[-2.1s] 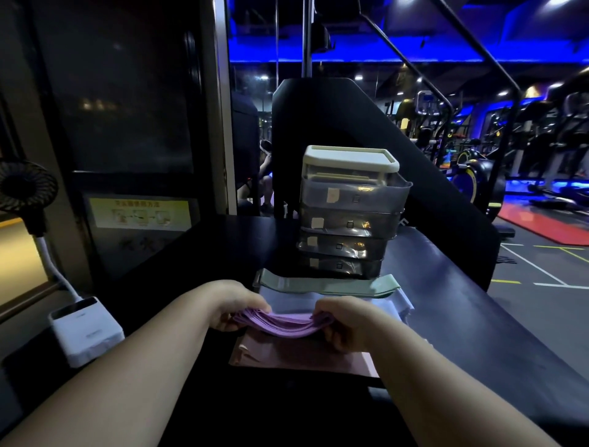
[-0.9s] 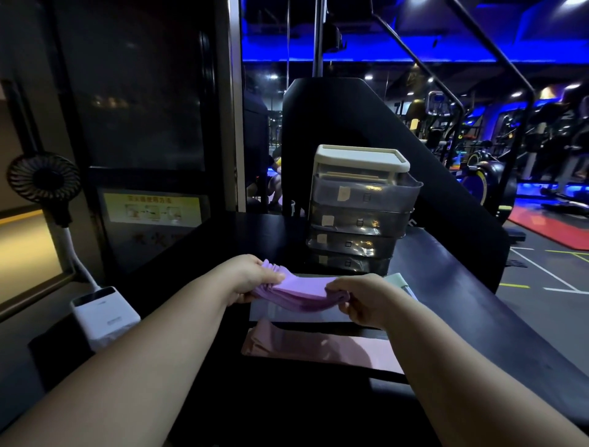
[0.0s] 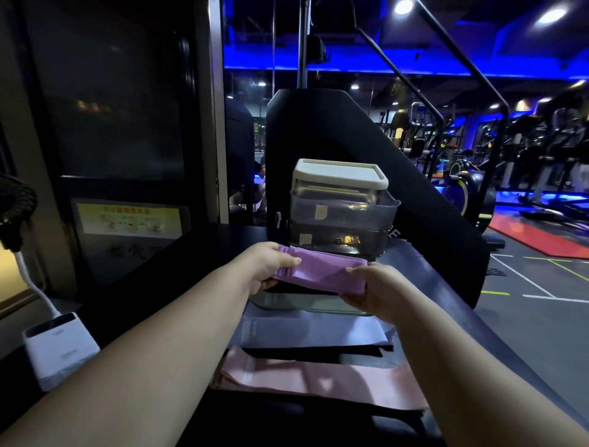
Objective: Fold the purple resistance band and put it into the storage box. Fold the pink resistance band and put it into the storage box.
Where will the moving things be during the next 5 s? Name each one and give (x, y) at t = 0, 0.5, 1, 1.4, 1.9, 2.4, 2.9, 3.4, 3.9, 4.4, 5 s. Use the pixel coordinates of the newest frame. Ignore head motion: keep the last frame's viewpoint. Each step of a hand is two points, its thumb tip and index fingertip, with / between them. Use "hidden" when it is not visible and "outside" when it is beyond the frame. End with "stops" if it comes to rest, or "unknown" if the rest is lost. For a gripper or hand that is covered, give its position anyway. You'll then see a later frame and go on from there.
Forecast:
purple resistance band: (320, 272) (344, 220) (346, 182) (344, 196) (340, 211) (340, 211) hidden hidden hidden hidden hidden
translucent storage box drawer: (343, 214) (343, 214) (343, 214) (343, 214) (343, 214) (339, 211) (340, 198) stops
left hand: (300, 263)/(294, 257) (315, 213)/(315, 207) (329, 170)/(318, 167) (316, 189)/(316, 186) (329, 180)/(310, 166) (317, 212)/(314, 167) (321, 198)/(312, 170) (312, 187)/(309, 170) (320, 191)/(311, 159) (309, 250)/(286, 224) (247, 360)/(226, 348)
right hand: (343, 275)/(346, 269) (373, 228)/(369, 219) (370, 189)/(382, 171) (370, 197)/(376, 189) (355, 188)/(370, 189) (369, 215)/(368, 176) (364, 204)/(371, 181) (364, 197)/(373, 183) (367, 197)/(375, 175) (371, 241)/(383, 230) (391, 363)/(414, 354)

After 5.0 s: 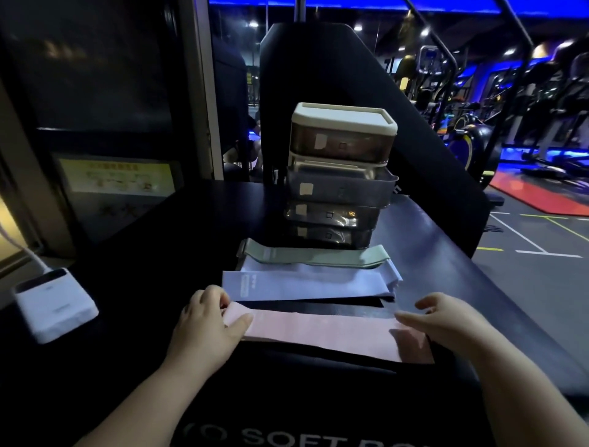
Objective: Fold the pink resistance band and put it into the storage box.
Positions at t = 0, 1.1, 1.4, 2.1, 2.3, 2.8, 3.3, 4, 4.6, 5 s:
pink resistance band: (327, 333) (326, 332) (322, 330) (324, 328) (349, 318) (349, 321) (301, 315) (309, 315) (327, 313) (333, 307)
left hand: (247, 312)/(225, 301) (243, 320)/(225, 310) (242, 320)/(229, 307) (240, 314)/(235, 298) (267, 306)/(260, 292) (303, 310)/(287, 297) (287, 300)/(286, 296) (301, 305)/(286, 296) (302, 301)/(295, 281) (298, 320)/(309, 288)
right hand: (392, 313)/(414, 305) (402, 329)/(418, 336) (399, 336)/(415, 340) (400, 319)/(404, 319) (427, 306)/(422, 299) (375, 277)/(387, 264) (287, 306)/(309, 285) (316, 307)/(323, 286) (346, 319)/(360, 313) (351, 318)/(364, 300)

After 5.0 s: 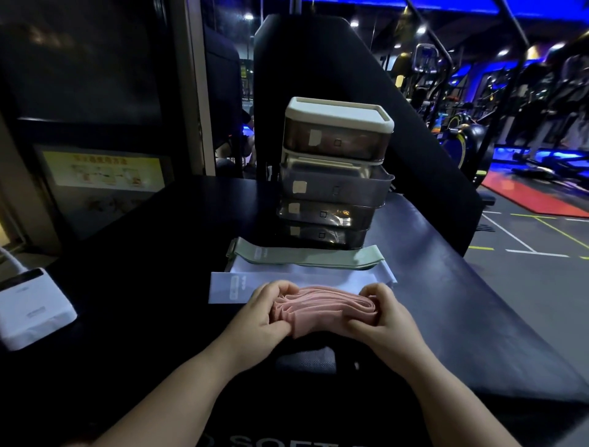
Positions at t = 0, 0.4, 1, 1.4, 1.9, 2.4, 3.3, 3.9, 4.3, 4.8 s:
pink resistance band: (325, 311) (324, 310) (325, 313) (340, 247) (344, 156) (333, 161) (334, 189) hidden hidden hidden
translucent storage box drawer: (335, 188) (335, 188) (335, 188) (335, 188) (335, 188) (335, 188) (334, 187) (332, 176) stops
left hand: (289, 324)/(301, 291) (306, 320)/(284, 272) (294, 322)/(285, 300) (307, 252)/(299, 232) (317, 155)/(308, 142) (310, 155)/(297, 146) (325, 169)/(290, 122) (316, 170)/(275, 137) (308, 166)/(279, 151) (309, 163)/(280, 151)
right hand: (344, 322)/(357, 304) (343, 325)/(347, 309) (366, 335)/(353, 309) (371, 268)/(375, 251) (373, 173)/(379, 154) (360, 169)/(365, 157) (344, 165)/(370, 151) (357, 182)/(385, 150) (355, 175)/(375, 154) (356, 172)/(377, 156)

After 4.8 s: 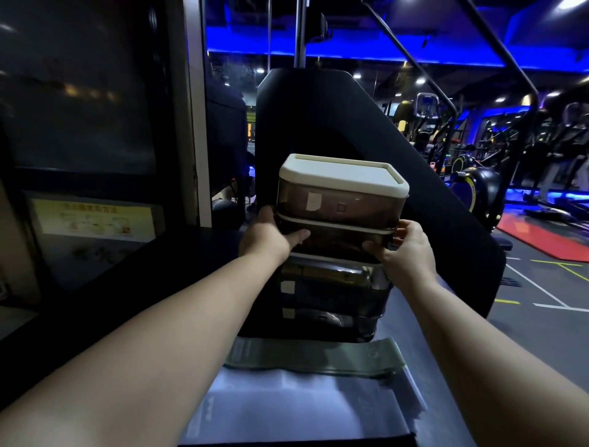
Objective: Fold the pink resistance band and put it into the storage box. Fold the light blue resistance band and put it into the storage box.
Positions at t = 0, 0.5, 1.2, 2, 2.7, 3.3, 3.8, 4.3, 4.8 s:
light blue resistance band: (299, 407) (299, 407) (285, 412) (284, 409) (300, 396) (299, 398) (301, 400) (324, 411) (329, 416)
left hand: (307, 230)/(274, 214) (301, 250)/(270, 226) (188, 410)/(164, 406) (177, 407)/(166, 421) (202, 369)/(195, 373) (213, 379)/(188, 382) (207, 386)/(189, 381) (243, 395)/(226, 379) (248, 394)/(235, 395)
right hand: (365, 242)/(391, 222) (371, 261)/(398, 246) (376, 400)/(396, 409) (389, 399)/(392, 402) (396, 371)/(403, 378) (392, 403)/(412, 422) (389, 397)/(404, 388) (424, 392)/(436, 388) (412, 391)/(428, 388)

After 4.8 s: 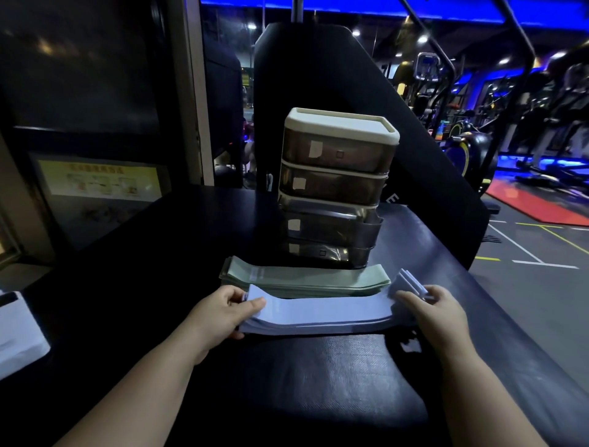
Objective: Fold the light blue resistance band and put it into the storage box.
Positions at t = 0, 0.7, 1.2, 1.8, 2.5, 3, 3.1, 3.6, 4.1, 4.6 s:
light blue resistance band: (329, 313) (273, 309) (265, 306) (266, 307) (284, 309) (296, 315) (298, 316) (298, 314) (323, 231) (322, 200)
left hand: (265, 298)/(254, 302) (256, 296)/(253, 300) (249, 293)/(255, 295) (277, 291)/(256, 306) (266, 305)/(258, 297) (274, 328)/(259, 279) (273, 330)/(257, 280) (268, 335)/(257, 279) (295, 243)/(286, 211) (298, 212)/(284, 184)
right hand: (393, 295)/(406, 296) (280, 293)/(289, 275) (243, 317)/(273, 295) (274, 294)/(278, 272) (304, 301)/(317, 314) (321, 340)/(324, 305) (325, 346)/(325, 302) (331, 333)/(323, 307) (349, 246)/(352, 224) (347, 215)/(356, 189)

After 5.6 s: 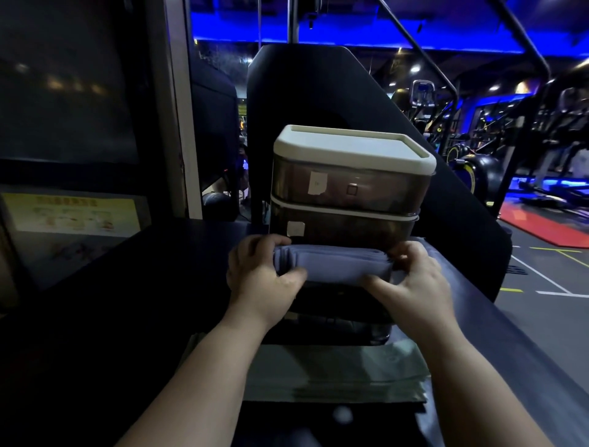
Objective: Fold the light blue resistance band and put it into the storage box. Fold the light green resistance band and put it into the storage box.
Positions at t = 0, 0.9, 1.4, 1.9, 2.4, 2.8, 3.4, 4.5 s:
translucent storage box drawer: (336, 300) (336, 300) (338, 294) (339, 295) (339, 284) (338, 279) (336, 269) (334, 263)
translucent storage box drawer: (331, 330) (331, 330) (331, 330) (331, 330) (331, 330) (331, 330) (334, 319) (334, 318)
left hand: (302, 267)/(287, 242) (307, 262)/(273, 233) (308, 287)/(276, 230) (308, 289)/(279, 230) (305, 272)/(275, 231) (301, 272)/(271, 235) (299, 264)/(283, 244) (293, 278)/(267, 250)
right hand: (359, 273)/(383, 253) (368, 269)/(403, 255) (369, 265)/(386, 257) (376, 263)/(392, 260) (379, 253)/(383, 262) (379, 293)/(392, 254) (379, 274)/(383, 260) (380, 283)/(392, 264)

